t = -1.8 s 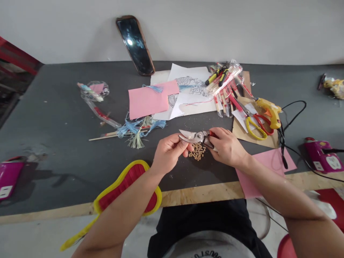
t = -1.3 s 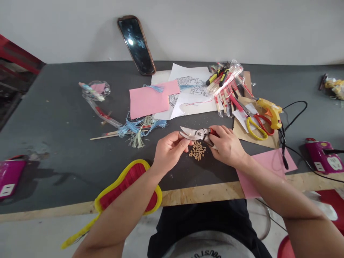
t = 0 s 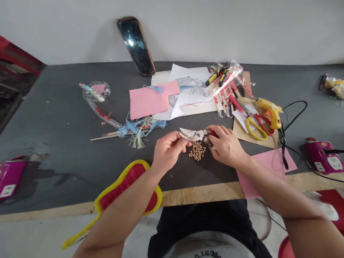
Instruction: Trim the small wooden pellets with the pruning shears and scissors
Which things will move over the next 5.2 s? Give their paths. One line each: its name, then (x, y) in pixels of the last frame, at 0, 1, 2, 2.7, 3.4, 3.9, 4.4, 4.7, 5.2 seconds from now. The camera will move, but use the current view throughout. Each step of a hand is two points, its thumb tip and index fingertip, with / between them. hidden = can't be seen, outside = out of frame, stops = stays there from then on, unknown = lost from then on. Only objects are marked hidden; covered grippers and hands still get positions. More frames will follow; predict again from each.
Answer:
pruning shears with red and white handles: (204, 135) (203, 137) (204, 134) (204, 135) (203, 136) (204, 137) (216, 120) (216, 123) (218, 126)
small wooden pellet: (187, 140) (187, 142) (190, 140) (188, 141) (188, 140) (189, 143) (182, 132) (191, 136) (198, 144)
left hand: (187, 138)/(188, 144) (188, 140)/(189, 149) (190, 139)/(189, 141) (188, 139)/(189, 145) (188, 138)/(189, 143) (191, 140)/(191, 149) (185, 136)/(184, 140) (192, 140)/(189, 140) (195, 146)/(196, 147)
right hand: (210, 144)/(207, 142) (206, 145)/(206, 141) (208, 142)/(207, 138) (208, 143)/(208, 140) (210, 144)/(209, 143) (214, 144)/(208, 141) (218, 130)/(219, 128) (214, 128)/(219, 123) (202, 143)/(202, 147)

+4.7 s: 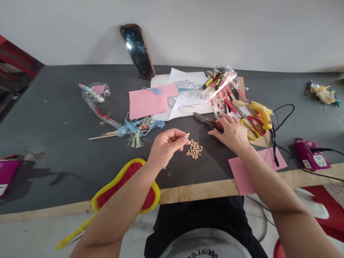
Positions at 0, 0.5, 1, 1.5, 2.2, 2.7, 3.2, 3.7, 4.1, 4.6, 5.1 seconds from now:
pruning shears with red and white handles: (212, 123) (213, 125) (213, 125) (213, 123) (221, 111) (212, 122) (200, 131) (199, 132) stops
small wooden pellet: (188, 135) (194, 143) (193, 142) (188, 139) (184, 131) (179, 131) (176, 133) (178, 134) (180, 134) (181, 136) (181, 137)
left hand: (189, 139)/(187, 139) (192, 145)/(193, 146) (193, 143)/(192, 145) (186, 139)/(188, 139) (183, 130)/(183, 132) (179, 130)/(179, 128) (179, 132)/(178, 130) (184, 133)/(183, 138) (185, 132)/(183, 138) (185, 135)/(185, 140) (185, 136)/(186, 141)
right hand: (210, 128)/(215, 124) (198, 142)/(198, 146) (194, 142)/(195, 149) (213, 126)/(217, 133) (219, 119)/(223, 125) (216, 132)/(212, 130) (208, 141)/(202, 136) (209, 142)/(201, 136) (209, 142)/(203, 139) (206, 144)/(202, 130) (208, 143)/(201, 124)

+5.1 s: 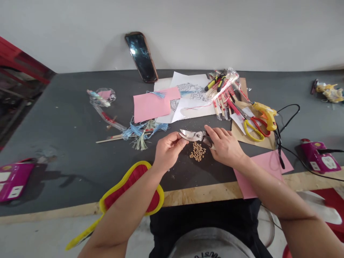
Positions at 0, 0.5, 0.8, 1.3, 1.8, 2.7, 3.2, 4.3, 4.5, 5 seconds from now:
right hand: (211, 144)/(204, 126) (211, 145)/(204, 127) (211, 145)/(205, 134) (208, 142)/(206, 134) (209, 144)/(205, 141) (211, 142)/(208, 144) (210, 141)/(204, 141) (204, 144)/(203, 130) (203, 143)/(204, 125) (207, 144)/(204, 131)

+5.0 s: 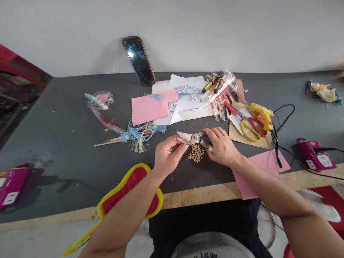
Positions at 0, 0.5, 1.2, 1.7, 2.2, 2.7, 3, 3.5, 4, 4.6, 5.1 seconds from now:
pruning shears with red and white handles: (200, 138) (199, 137) (200, 139) (200, 136) (200, 137) (201, 137) (200, 137) (198, 145) (209, 125) stops
small wooden pellet: (186, 143) (185, 141) (186, 142) (184, 139) (185, 142) (185, 141) (184, 141) (185, 144) (186, 138) (184, 136) (182, 134)
left hand: (188, 143)/(191, 143) (187, 142)/(190, 142) (191, 143)/(191, 145) (188, 140)/(189, 141) (188, 141)/(189, 145) (188, 141)/(189, 144) (187, 140)/(188, 144) (188, 142)/(188, 144) (187, 139)/(186, 140) (186, 136)/(185, 138) (183, 136)/(183, 138)
right hand: (206, 145)/(202, 132) (204, 144)/(203, 143) (207, 146)/(200, 141) (205, 144)/(202, 141) (210, 147)/(201, 141) (210, 146)/(202, 140) (205, 145)/(203, 130) (206, 147)/(200, 141) (206, 136)/(212, 121) (193, 101)/(188, 99) (180, 93)/(178, 96)

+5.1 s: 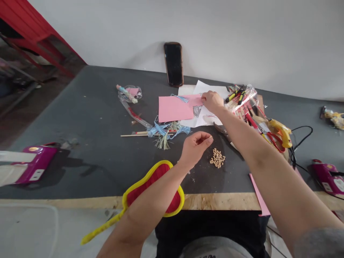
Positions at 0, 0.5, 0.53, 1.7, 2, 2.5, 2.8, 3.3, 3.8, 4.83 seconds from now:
small wooden pellet: (211, 137) (213, 137) (213, 137) (219, 152) hidden hidden hidden hidden hidden hidden
left hand: (213, 139)/(211, 141) (215, 139)/(213, 140) (215, 139)/(213, 140) (214, 154)/(219, 155) (212, 151)/(217, 152) (214, 156)/(216, 152) (211, 149)/(216, 149) (216, 157)/(215, 157) (220, 150)/(219, 150) (224, 150)/(219, 143)
right hand: (205, 98)/(201, 100) (213, 99)/(208, 100) (212, 99)/(207, 100) (228, 152)/(222, 154) (230, 151)/(222, 151) (227, 153)/(222, 150) (230, 152)/(221, 151) (235, 148)/(226, 148) (233, 149)/(228, 149) (270, 138)/(267, 134)

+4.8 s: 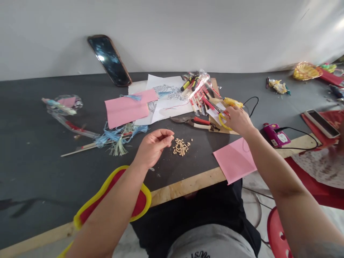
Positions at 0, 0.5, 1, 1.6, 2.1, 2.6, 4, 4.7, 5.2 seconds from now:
pruning shears with red and white handles: (192, 122) (192, 122) (192, 121) (196, 115) (184, 131) (185, 131) (189, 124) (190, 124) (191, 122)
small wooden pellet: (173, 136) (168, 133) (168, 132) (165, 131) (162, 134) (163, 135) (163, 130) (174, 139) (179, 140)
left hand: (176, 139)/(172, 134) (170, 134)/(168, 130) (170, 133)/(168, 131) (166, 133)/(165, 129) (163, 132)/(161, 131) (165, 133)/(163, 133) (164, 133)/(160, 131) (176, 139)/(174, 138) (176, 142)/(182, 140)
right hand: (227, 115)/(225, 113) (223, 112)/(221, 111) (194, 126)/(194, 124) (199, 131)/(195, 122) (199, 140)/(185, 133) (199, 139)/(186, 131) (194, 133)/(191, 133) stops

